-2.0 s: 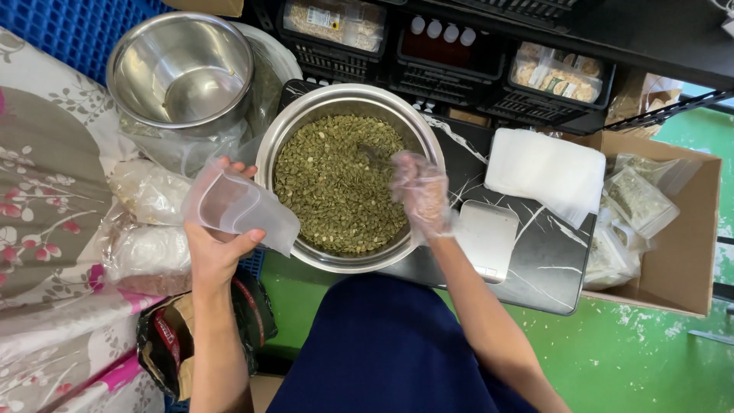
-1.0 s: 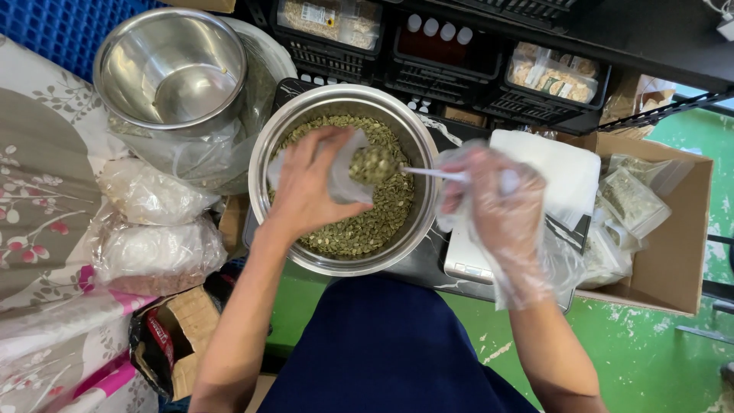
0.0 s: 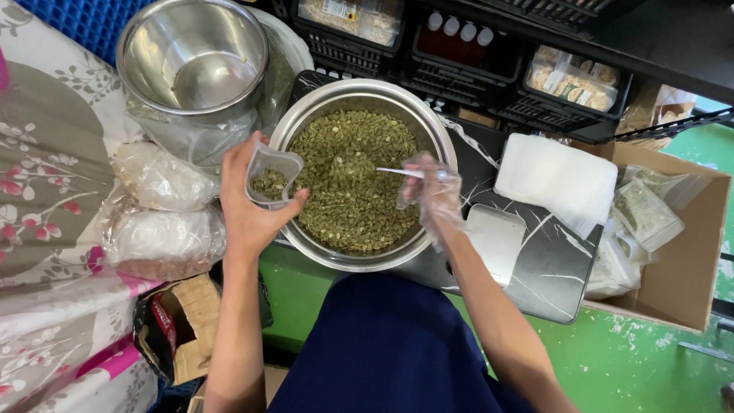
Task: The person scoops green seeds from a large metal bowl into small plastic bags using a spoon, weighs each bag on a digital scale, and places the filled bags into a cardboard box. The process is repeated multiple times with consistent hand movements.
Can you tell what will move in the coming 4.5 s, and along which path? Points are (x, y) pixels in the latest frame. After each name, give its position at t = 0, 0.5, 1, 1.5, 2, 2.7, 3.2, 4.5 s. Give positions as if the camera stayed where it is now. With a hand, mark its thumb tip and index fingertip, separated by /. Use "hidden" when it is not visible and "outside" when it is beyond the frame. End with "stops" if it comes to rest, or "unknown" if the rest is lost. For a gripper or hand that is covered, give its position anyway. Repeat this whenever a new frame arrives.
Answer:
small clear plastic zip bag: (272, 178) (338, 170) (315, 169) (277, 171) (363, 166) (283, 171) (309, 166) (285, 158)
metal spoon: (390, 170) (435, 175) (420, 146) (397, 172) (434, 179) (379, 177) (436, 166) (393, 182)
left hand: (305, 192)/(256, 133) (352, 198)/(335, 129) (349, 195)/(305, 127) (315, 195)/(261, 129) (385, 195)/(347, 131) (319, 192)/(261, 127) (340, 192)/(294, 129) (321, 177)/(271, 116)
right hand: (425, 151)/(407, 164) (497, 141)/(476, 167) (447, 145)/(434, 151) (442, 148)/(416, 165) (479, 169)/(451, 187) (397, 171)/(386, 174) (489, 154)/(464, 163) (428, 161)/(405, 175)

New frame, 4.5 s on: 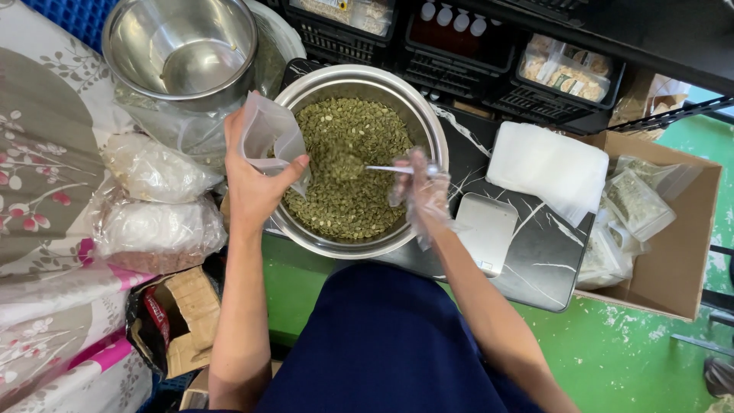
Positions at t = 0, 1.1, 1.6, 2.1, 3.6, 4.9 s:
small clear plastic zip bag: (272, 140) (309, 145) (265, 145) (306, 145) (327, 148) (524, 243)
metal spoon: (383, 168) (418, 118) (378, 165) (436, 123) (406, 173) (430, 180)
left hand: (308, 159)/(257, 97) (341, 168)/(309, 114) (295, 165)/(251, 104) (332, 175)/(292, 109) (360, 178)/(316, 99) (510, 291)/(530, 202)
right hand: (418, 145)/(395, 161) (452, 107)/(439, 117) (403, 147)/(390, 155) (491, 85)/(473, 115) (416, 159)/(409, 167) (556, 258)/(564, 238)

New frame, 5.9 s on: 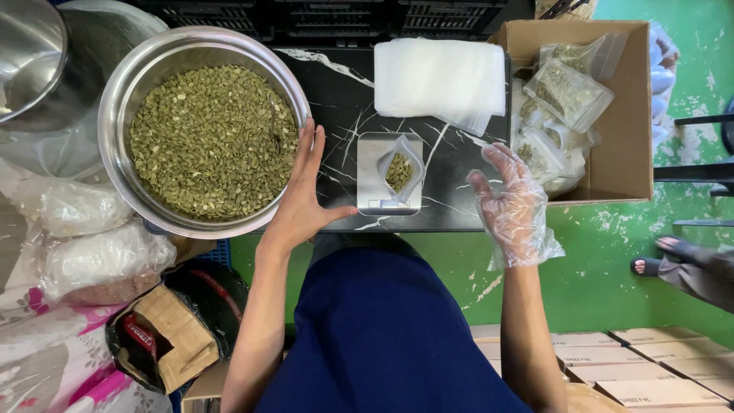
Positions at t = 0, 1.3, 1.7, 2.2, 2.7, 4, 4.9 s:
small clear plastic zip bag: (399, 171) (399, 171) (389, 172) (149, 173) (126, 160) (121, 148) (160, 121)
metal spoon: (283, 134) (283, 134) (283, 134) (275, 125) (259, 104) (258, 112) (276, 139)
left hand: (362, 214)/(323, 125) (407, 230)/(388, 129) (401, 195)/(386, 140) (213, 179)/(103, 132) (180, 170)/(78, 126) (170, 160)/(69, 118) (207, 137)/(116, 88)
right hand: (469, 173)/(485, 151) (478, 167)/(493, 145) (428, 144)/(437, 117) (264, 113)/(276, 126) (287, 63)/(279, 87) (276, 94)/(260, 102) (276, 122)/(278, 117)

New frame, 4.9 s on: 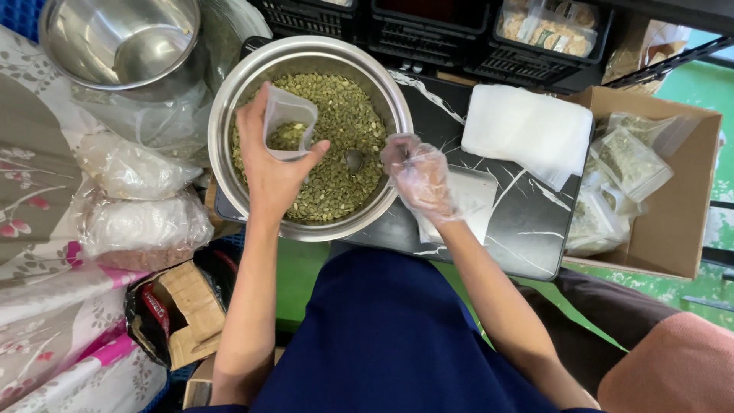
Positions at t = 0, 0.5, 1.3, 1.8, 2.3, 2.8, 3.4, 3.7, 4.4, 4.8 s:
small clear plastic zip bag: (289, 124) (491, 188) (493, 210) (493, 210) (493, 210) (487, 211) (332, 194) (263, 185) (248, 168) (256, 152)
metal spoon: (376, 157) (387, 153) (387, 153) (387, 153) (387, 153) (387, 153) (374, 148) (384, 134) (351, 139) (387, 124)
left hand: (328, 147)/(264, 88) (509, 240)/(508, 136) (447, 227)/(445, 160) (449, 233)/(432, 156) (478, 261)/(460, 162) (481, 240)/(499, 181) (370, 206)/(322, 146) (302, 188)/(238, 139) (288, 176)/(222, 128) (296, 173)/(233, 115)
right hand: (389, 144)/(390, 139) (503, 208)/(522, 177) (560, 218)/(579, 198) (570, 224)/(595, 204) (573, 224)/(606, 202) (569, 207)/(602, 185) (386, 135)/(397, 127) (395, 113)/(412, 113) (350, 121)/(344, 139) (421, 92)/(398, 118)

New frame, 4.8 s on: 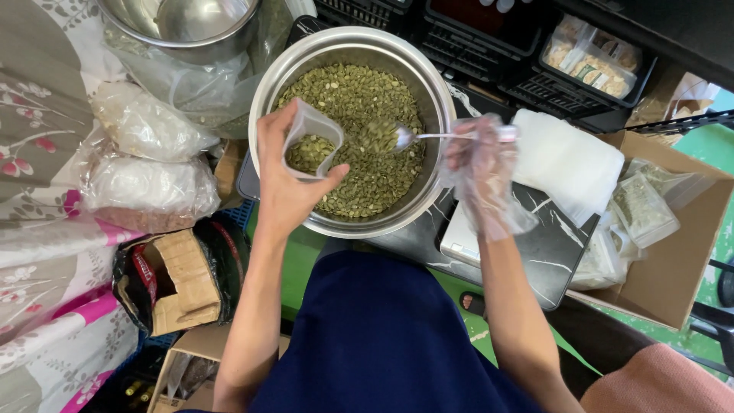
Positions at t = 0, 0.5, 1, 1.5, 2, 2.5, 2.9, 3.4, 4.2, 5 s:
small clear plastic zip bag: (311, 142) (347, 131) (350, 132) (504, 227) (527, 237) (529, 236) (529, 236) (529, 236) (494, 237) (363, 177)
metal spoon: (438, 135) (453, 144) (393, 167) (406, 161) (406, 161) (406, 161) (406, 161) (406, 161) (406, 161) (508, 165)
left hand: (344, 170)/(295, 101) (365, 171)/(335, 95) (373, 172)/(340, 93) (514, 274)/(519, 177) (534, 276)/(543, 202) (491, 268)/(497, 182) (491, 270)/(493, 180) (491, 283)/(498, 180) (514, 265)/(515, 190) (374, 210)/(357, 142)
right hand: (489, 114)/(458, 134) (528, 165)/(476, 152) (408, 161)/(401, 166) (527, 241)/(535, 211) (531, 258)/(543, 235) (599, 262)/(637, 238) (594, 264)/(641, 246) (607, 266)/(660, 251) (550, 197)/(582, 175) (602, 166)/(549, 180)

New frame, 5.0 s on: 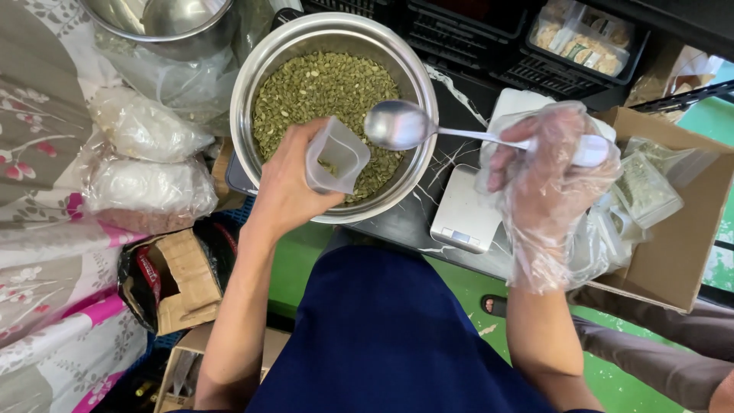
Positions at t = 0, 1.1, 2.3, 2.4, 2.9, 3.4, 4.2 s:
small clear plastic zip bag: (336, 158) (357, 136) (384, 155) (440, 179) (508, 212) stops
metal spoon: (476, 135) (439, 139) (431, 140) stops
left hand: (349, 191)/(328, 123) (374, 164)/(345, 95) (415, 188)/(390, 102) (463, 218)/(457, 127) (514, 251)/(529, 177) (458, 236)/(468, 151) (470, 239)/(480, 157)
right hand: (555, 120)/(510, 143) (493, 108)/(455, 142) (448, 144)/(460, 127) (484, 186)/(495, 155) (512, 234)/(523, 212) (575, 227)/(603, 206) (575, 231)/(603, 211)

